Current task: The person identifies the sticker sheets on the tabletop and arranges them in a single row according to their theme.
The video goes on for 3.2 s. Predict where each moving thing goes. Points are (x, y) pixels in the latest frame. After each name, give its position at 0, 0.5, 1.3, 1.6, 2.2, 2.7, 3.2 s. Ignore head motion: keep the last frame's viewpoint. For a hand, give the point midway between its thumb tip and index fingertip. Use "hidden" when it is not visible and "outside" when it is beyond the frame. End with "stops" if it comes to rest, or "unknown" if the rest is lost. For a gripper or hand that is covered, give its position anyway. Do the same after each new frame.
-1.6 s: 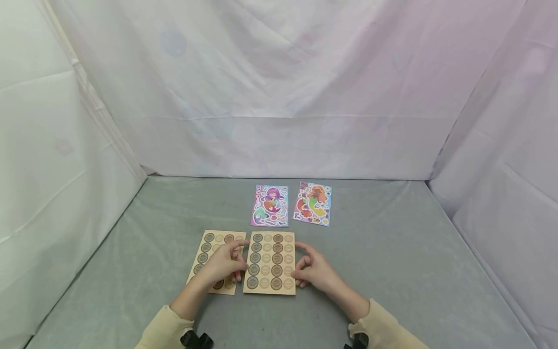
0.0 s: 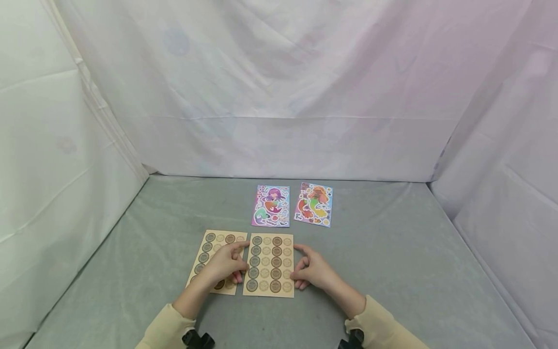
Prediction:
left hand: (250, 257) (250, 256) (250, 250) (251, 247) (252, 238) (252, 230) (250, 221)
right hand: (292, 263) (292, 263) (292, 258) (293, 256) (297, 247) (296, 236) (296, 227)

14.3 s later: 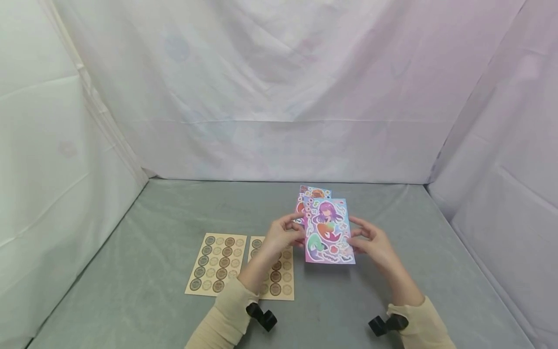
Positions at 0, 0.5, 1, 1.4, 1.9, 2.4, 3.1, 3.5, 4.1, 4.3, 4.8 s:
purple-haired mermaid sticker sheet: (328, 230) (333, 237) (337, 243) (339, 246) (340, 252) (341, 256) (342, 263) (341, 265) stops
left hand: (306, 226) (311, 233) (316, 239) (318, 244) (320, 249) (322, 255) (323, 260) (322, 263) stops
right hand: (350, 229) (355, 236) (359, 242) (360, 246) (361, 249) (363, 254) (362, 258) stops

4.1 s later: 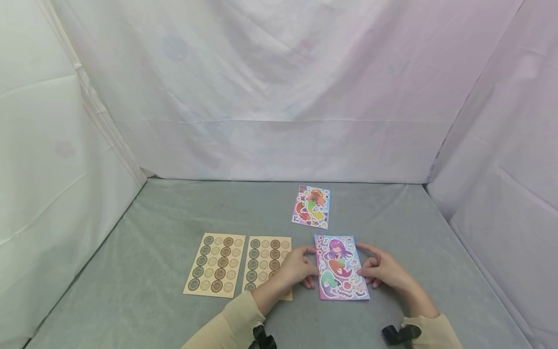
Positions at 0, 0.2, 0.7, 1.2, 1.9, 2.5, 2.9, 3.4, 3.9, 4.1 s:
left hand: (320, 265) (320, 265) (320, 266) (320, 265) (320, 261) (315, 249) (309, 235) (307, 225) (304, 218) (303, 215)
right hand: (360, 260) (360, 261) (358, 261) (358, 261) (359, 258) (361, 251) (359, 239) (357, 227) (350, 219) (347, 217)

